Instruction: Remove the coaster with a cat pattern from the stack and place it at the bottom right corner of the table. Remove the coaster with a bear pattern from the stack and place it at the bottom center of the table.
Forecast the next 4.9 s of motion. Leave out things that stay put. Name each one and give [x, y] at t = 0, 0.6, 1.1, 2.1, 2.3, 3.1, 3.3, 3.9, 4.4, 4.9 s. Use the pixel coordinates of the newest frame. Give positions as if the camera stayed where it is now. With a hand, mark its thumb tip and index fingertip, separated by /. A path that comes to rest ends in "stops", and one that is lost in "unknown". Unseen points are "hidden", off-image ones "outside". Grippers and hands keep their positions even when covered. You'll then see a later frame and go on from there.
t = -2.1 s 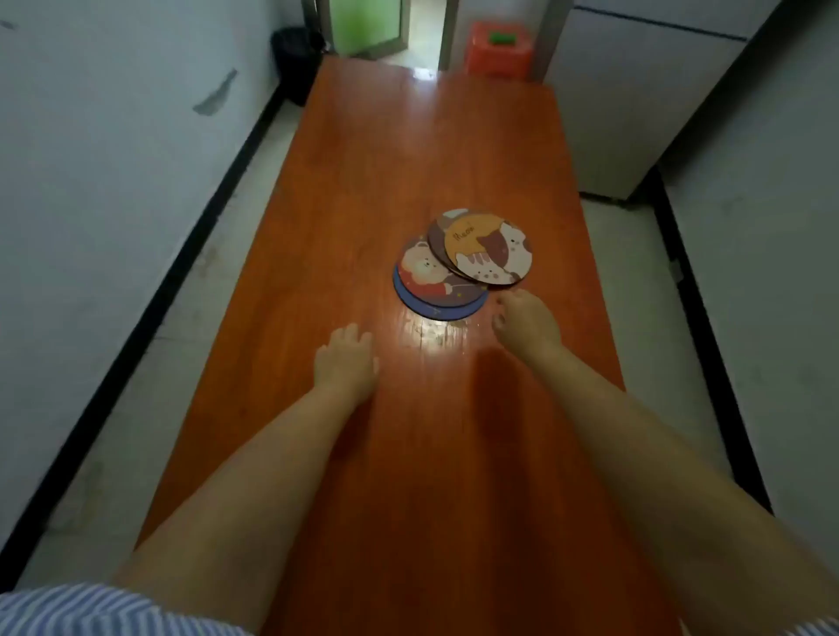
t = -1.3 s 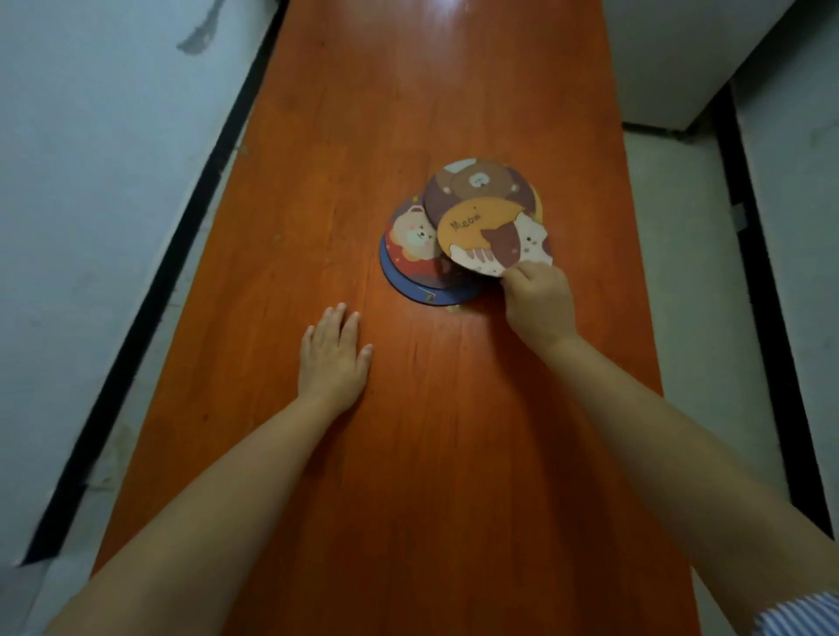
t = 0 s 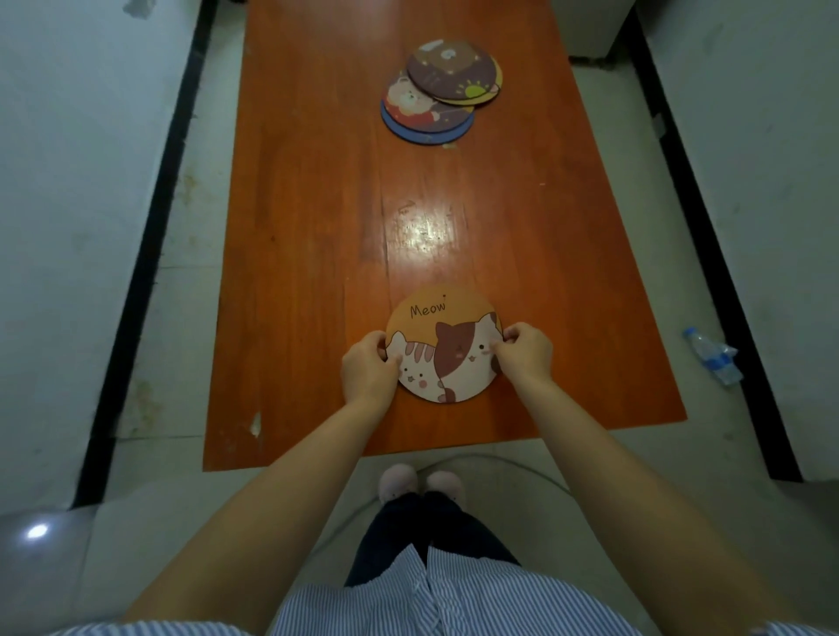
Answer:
brown bear and sun coaster: [451, 70] [451, 70] [451, 70] [451, 70] [451, 70] [426, 44] [388, 69] [319, 149] [306, 156] [303, 154]
left hand: [395, 348]/[388, 336] [363, 341]/[350, 338] [94, 242]/[104, 242] [278, 43]/[284, 43] [324, 35]/[338, 32] [335, 45]/[359, 42] [348, 43]/[358, 54] [311, 138]/[321, 136] [308, 135]/[325, 132] [305, 133]/[311, 136]
right hand: [498, 341]/[502, 343] [476, 327]/[481, 312] [215, 228]/[223, 221] [374, 72]/[384, 84] [400, 64]/[415, 79] [402, 63]/[406, 67] [356, 106]/[362, 97] [292, 201]/[295, 190] [275, 208]/[275, 201] [283, 191]/[287, 201]

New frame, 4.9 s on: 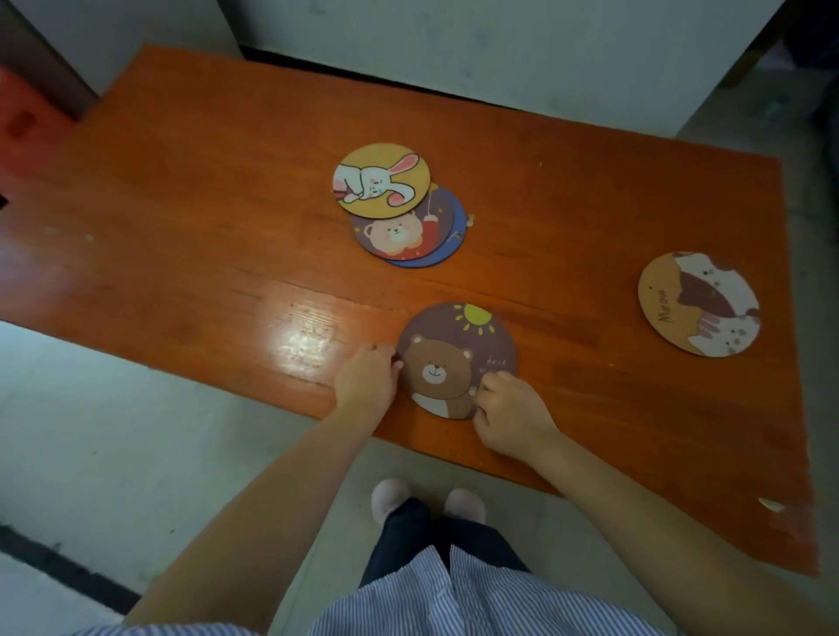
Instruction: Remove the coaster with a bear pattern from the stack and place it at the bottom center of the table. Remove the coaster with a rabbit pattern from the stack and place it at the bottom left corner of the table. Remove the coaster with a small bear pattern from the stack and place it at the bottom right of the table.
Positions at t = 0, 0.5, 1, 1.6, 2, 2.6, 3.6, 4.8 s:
yellow rabbit coaster: [381, 181] [381, 181] [388, 182] [324, 195] [262, 278] [244, 289] [232, 294] [226, 298]
purple small bear and balloon coaster: [402, 228] [402, 228] [402, 228] [402, 228] [402, 228] [402, 228] [402, 228] [257, 264]
left hand: [396, 356]/[389, 353] [236, 286]/[233, 286] [196, 253]/[188, 225] [194, 252]/[188, 229] [206, 278]/[197, 281] [192, 306]/[177, 302] [178, 282]/[179, 274] [206, 268]/[202, 265]
right hand: [479, 401]/[481, 404] [358, 276]/[364, 280] [349, 217]/[362, 190] [315, 224]/[314, 214] [278, 332]/[264, 308] [270, 343]/[269, 323] [254, 309]/[268, 308] [265, 264]/[266, 263]

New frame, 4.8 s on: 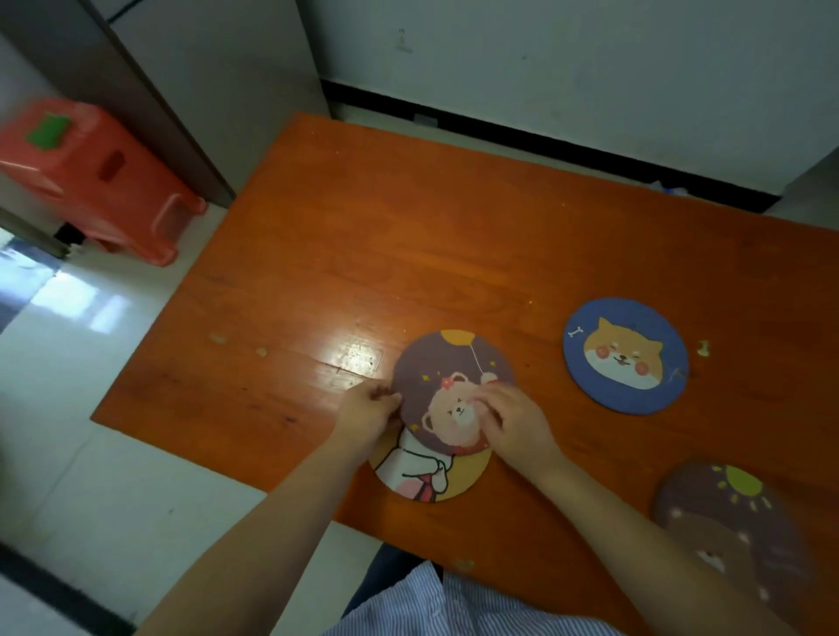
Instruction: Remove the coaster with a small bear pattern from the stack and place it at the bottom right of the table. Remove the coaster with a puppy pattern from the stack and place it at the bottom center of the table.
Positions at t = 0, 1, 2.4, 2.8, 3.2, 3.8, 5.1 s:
purple small bear and balloon coaster: [454, 392] outside [224, 180] [284, 247] [290, 254] [291, 257] [286, 272]
left hand: [396, 396]/[401, 398] outside [255, 153]/[272, 155] [334, 222]/[345, 232] [342, 236]/[359, 246] [335, 238]/[347, 244] [508, 159]/[519, 176]
right hand: [478, 402]/[471, 396] [63, 380]/[77, 377] [252, 229]/[259, 236] [286, 300]/[293, 311] [279, 302]/[284, 315] [285, 309]/[278, 313] [465, 202]/[468, 224]

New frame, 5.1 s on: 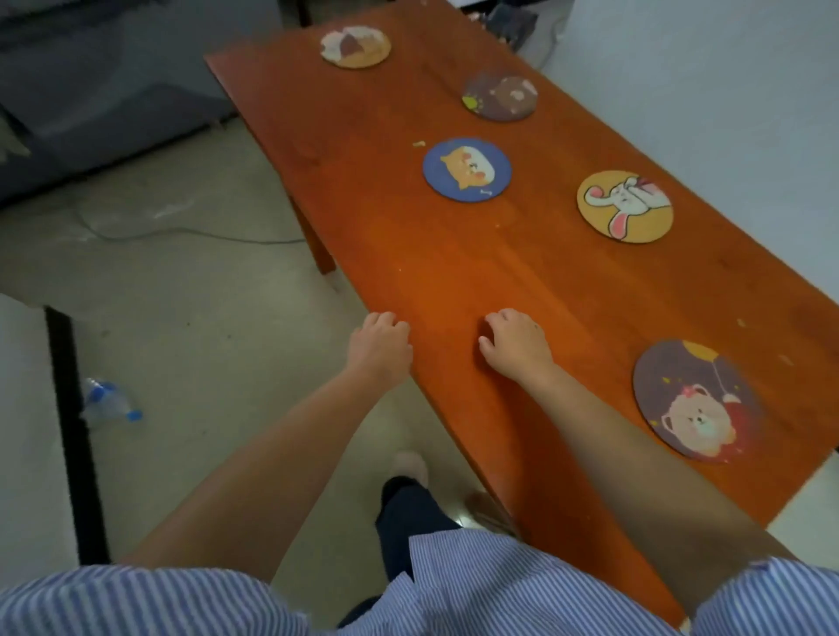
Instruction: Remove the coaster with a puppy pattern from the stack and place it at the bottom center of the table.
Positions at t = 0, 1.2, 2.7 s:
blue puppy coaster: [467, 169] [471, 165] [389, 233]
left hand: [408, 338]/[401, 329] [349, 160]/[365, 167] [390, 194]/[397, 194]
right hand: [480, 335]/[488, 321] [445, 187]/[454, 184] [415, 268]/[404, 256]

